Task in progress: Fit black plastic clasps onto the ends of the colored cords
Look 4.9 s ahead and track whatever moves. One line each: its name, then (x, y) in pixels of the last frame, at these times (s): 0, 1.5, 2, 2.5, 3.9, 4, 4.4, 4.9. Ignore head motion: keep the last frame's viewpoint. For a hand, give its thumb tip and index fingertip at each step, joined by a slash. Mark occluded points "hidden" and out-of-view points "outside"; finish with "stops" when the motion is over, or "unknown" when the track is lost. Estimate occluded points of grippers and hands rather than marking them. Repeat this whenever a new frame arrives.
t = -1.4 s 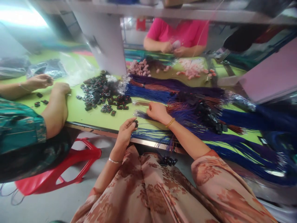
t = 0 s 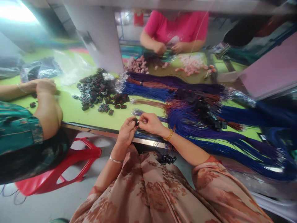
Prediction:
black plastic clasp: (136, 122) (135, 121) (135, 119) (136, 120) (198, 97) hidden hidden hidden
brown cord: hidden (149, 105) (151, 116) (152, 118) hidden hidden hidden hidden
left hand: (136, 122)/(134, 118) (135, 121)/(133, 118) (135, 119)/(134, 116) (135, 119)/(134, 116) (136, 120)/(135, 117) (137, 120)/(135, 117) (114, 113)/(113, 109) (113, 116)/(114, 111)
right hand: (140, 124)/(141, 124) (137, 102)/(136, 104) (142, 118)/(142, 119) (142, 118)/(142, 119) (193, 97)/(195, 89) (194, 101)/(194, 96) (202, 97)/(209, 90) (140, 126)/(140, 127)

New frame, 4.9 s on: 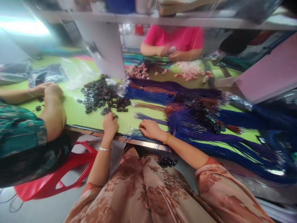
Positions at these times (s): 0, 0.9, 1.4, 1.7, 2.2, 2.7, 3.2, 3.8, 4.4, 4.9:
black plastic clasp: (116, 117) (126, 122) (132, 124) (132, 124) (134, 125) (133, 126) (135, 124) stops
blue cord: hidden (144, 131) (147, 132) (147, 132) (148, 133) (150, 131) (150, 131) hidden hidden hidden
purple cord: hidden hidden hidden hidden hidden hidden (153, 118) (154, 128) stops
left hand: (116, 119)/(116, 114) (127, 124)/(126, 119) (131, 125)/(131, 120) (132, 125)/(131, 121) (135, 127)/(133, 122) (134, 126)/(132, 122) (135, 124)/(133, 121) (135, 124)/(135, 121) (138, 126)/(136, 121) (137, 123)/(134, 121)
right hand: (142, 129)/(141, 129) (135, 126)/(135, 127) (137, 125)/(139, 129) (138, 125)/(140, 128) (138, 127)/(139, 130) (149, 115)/(149, 115) (143, 114)/(142, 116) (141, 124)/(142, 127) (140, 125)/(141, 128) (139, 121)/(139, 123)

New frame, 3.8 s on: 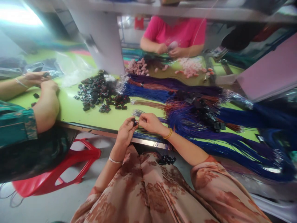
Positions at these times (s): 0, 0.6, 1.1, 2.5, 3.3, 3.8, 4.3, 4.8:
black plastic clasp: (135, 123) (135, 123) (134, 121) (135, 121) (138, 119) (138, 119) stops
brown cord: hidden hidden hidden hidden (151, 111) (153, 117) (153, 119) (153, 120)
left hand: (134, 122)/(134, 118) (137, 123)/(135, 119) (136, 121)/(133, 118) (136, 121)/(133, 119) (137, 120)/(136, 117) (138, 120)/(137, 116) stops
right hand: (140, 122)/(141, 124) (139, 123)/(140, 126) (138, 119)/(138, 121) (138, 105)/(136, 106) (140, 113)/(141, 114) (143, 118)/(144, 120) (143, 120)/(142, 120) (146, 121)/(144, 118)

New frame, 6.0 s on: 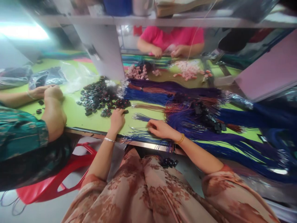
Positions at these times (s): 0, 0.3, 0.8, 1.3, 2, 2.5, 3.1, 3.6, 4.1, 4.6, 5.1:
black plastic clasp: (126, 111) (124, 113) (125, 121) (131, 125) (132, 126) (133, 127) (131, 125) (133, 125) (135, 125) (136, 125) (137, 126)
blue cord: hidden hidden (145, 127) (146, 129) (147, 131) (148, 133) (149, 132) (149, 131) hidden hidden hidden
left hand: (124, 114)/(126, 112) (123, 116)/(124, 112) (126, 122)/(123, 117) (130, 126)/(130, 119) (132, 125)/(132, 121) (134, 127)/(132, 123) (132, 126)/(130, 122) (133, 125)/(132, 122) (134, 125)/(133, 120) (135, 125)/(134, 120) (138, 125)/(136, 122)
right hand: (150, 129)/(149, 128) (148, 125)/(147, 125) (135, 125)/(135, 127) (138, 126)/(137, 126) (138, 127)/(137, 128) (137, 128)/(136, 130) (147, 115)/(148, 116) (147, 114)/(146, 115) (140, 123)/(141, 124) (141, 125)/(142, 127) (140, 126)/(141, 127)

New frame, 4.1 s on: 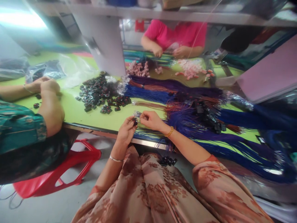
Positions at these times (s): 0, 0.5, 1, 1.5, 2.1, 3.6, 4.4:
purple cord: (153, 123) (153, 125) (153, 127) (154, 127) (153, 129) hidden hidden
left hand: (135, 122)/(134, 118) (135, 122)/(134, 118) (138, 123)/(136, 119) (139, 123)/(137, 119) (137, 123)/(136, 119) (138, 120)/(138, 116) (141, 121)/(139, 117)
right hand: (141, 120)/(142, 122) (141, 123)/(142, 124) (141, 124)/(141, 125) (141, 121)/(141, 123) (150, 104)/(149, 104) (145, 117)/(145, 118) (144, 120)/(144, 121)

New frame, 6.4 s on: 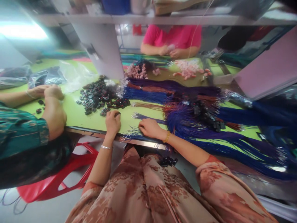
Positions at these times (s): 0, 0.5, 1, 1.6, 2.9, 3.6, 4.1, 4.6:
black plastic clasp: (116, 113) (124, 119) (134, 123) (135, 125) (135, 126) (136, 123) stops
left hand: (119, 115)/(120, 113) (123, 120)/(122, 116) (133, 123)/(133, 118) (134, 122)/(135, 120) (135, 122)/(133, 123) (135, 121)/(135, 120) (137, 121)/(136, 120) (138, 121)/(136, 121)
right hand: (141, 127)/(141, 129) (140, 122)/(140, 123) (141, 124)/(142, 125) (141, 126)/(141, 127) (144, 114)/(143, 116) (142, 122)/(142, 122) (141, 124)/(143, 124) (141, 124)/(142, 125)

